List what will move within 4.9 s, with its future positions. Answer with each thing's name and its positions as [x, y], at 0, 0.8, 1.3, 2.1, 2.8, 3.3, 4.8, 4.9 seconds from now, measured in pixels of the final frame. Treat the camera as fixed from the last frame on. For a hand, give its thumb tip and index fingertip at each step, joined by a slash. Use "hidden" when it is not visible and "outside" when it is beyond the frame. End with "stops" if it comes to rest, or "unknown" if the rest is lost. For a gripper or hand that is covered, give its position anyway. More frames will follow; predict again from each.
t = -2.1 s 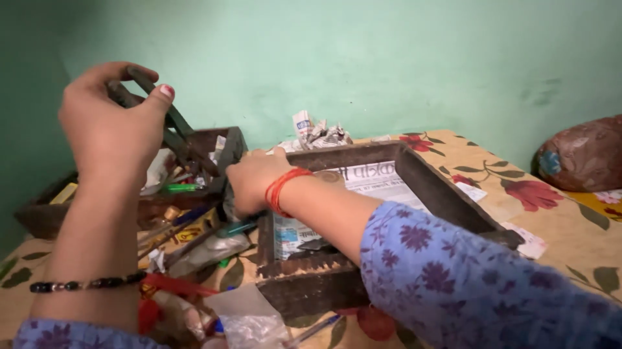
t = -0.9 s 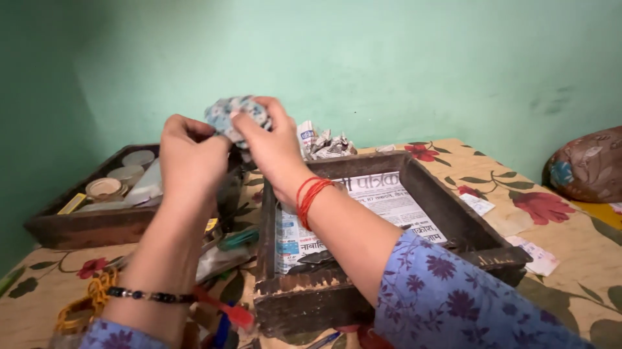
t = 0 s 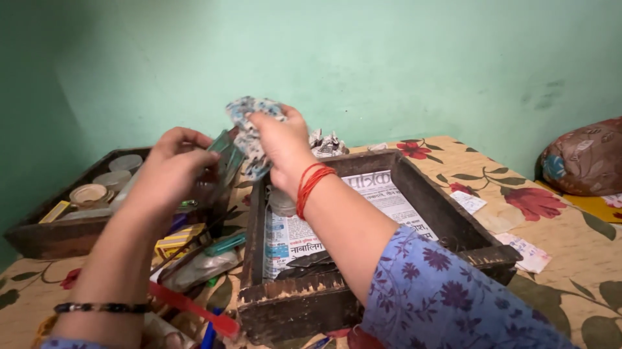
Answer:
rusty pliers with green handles: [225, 150] [209, 154] [184, 131] [184, 133] [219, 180] [223, 181] [230, 198] [234, 199]
blue and white patterned cloth: [251, 131] [236, 137] [225, 151] [213, 162] [217, 131] [226, 129] [211, 150] [215, 151]
left hand: [214, 154]/[208, 146] [228, 160]/[220, 164] [183, 126]/[185, 154] [163, 132]/[181, 144] [199, 168]/[206, 177] [210, 174]/[214, 196] [208, 183]/[211, 199] [214, 184]/[218, 203]
right hand: [250, 115]/[268, 105] [229, 111]/[233, 117] [223, 126]/[218, 128] [213, 178]/[213, 157] [204, 133]/[229, 104] [209, 130]/[235, 109] [203, 151]/[210, 145] [204, 151]/[209, 147]

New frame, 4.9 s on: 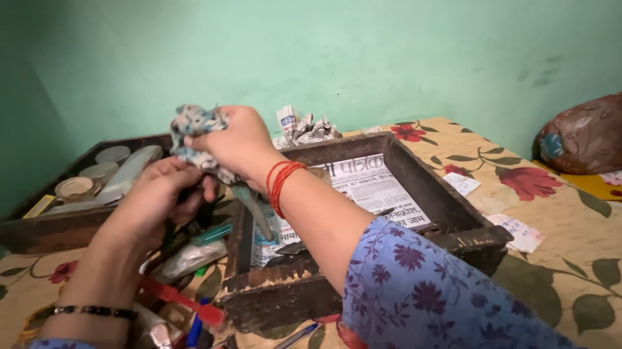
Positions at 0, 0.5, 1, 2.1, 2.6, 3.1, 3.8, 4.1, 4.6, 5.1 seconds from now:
rusty pliers with green handles: [222, 186] [197, 182] [190, 168] [159, 120] [155, 140] [110, 142] [168, 157] [163, 162] [174, 184] [166, 178]
blue and white patterned cloth: [197, 136] [184, 134] [221, 113] [190, 134] [169, 140] [159, 146] [176, 145] [162, 156] [153, 152] [138, 165]
left hand: [200, 171]/[205, 191] [170, 153]/[179, 158] [170, 147]/[180, 168] [165, 118]/[165, 117] [127, 113]/[180, 116] [70, 124]/[125, 114] [146, 126]/[185, 142] [141, 137]/[178, 138] [154, 139]/[189, 138] [141, 141]/[177, 134]
right hand: [185, 136]/[191, 132] [173, 134]/[187, 131] [227, 96]/[230, 90] [173, 142]/[188, 137] [169, 147]/[179, 136] [164, 148]/[155, 120] [181, 145]/[174, 127] [174, 153]/[171, 139] [167, 157]/[164, 136] [157, 167]/[151, 139]

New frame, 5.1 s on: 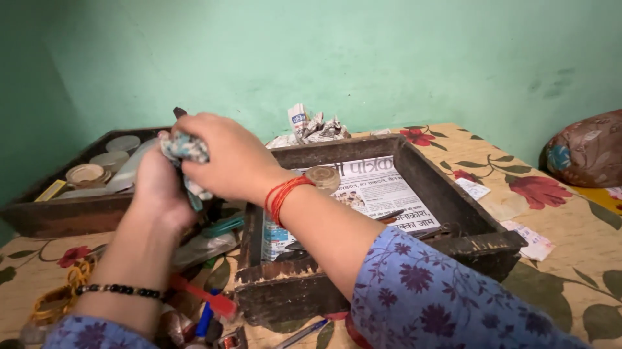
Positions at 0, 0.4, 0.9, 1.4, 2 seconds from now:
rusty pliers with green handles: [185, 170] [150, 155] [135, 157] [68, 119] [177, 126]
blue and white patterned cloth: [186, 155] [182, 186] [189, 186] [199, 243] [199, 243]
left hand: [163, 132]/[198, 126] [128, 144]/[171, 135] [96, 142]/[143, 134] [15, 106]/[50, 104] [151, 109]/[176, 111]
right hand: [181, 158]/[176, 130] [167, 186]/[168, 173] [180, 186]/[177, 171] [139, 156]/[154, 153] [195, 171]/[194, 130]

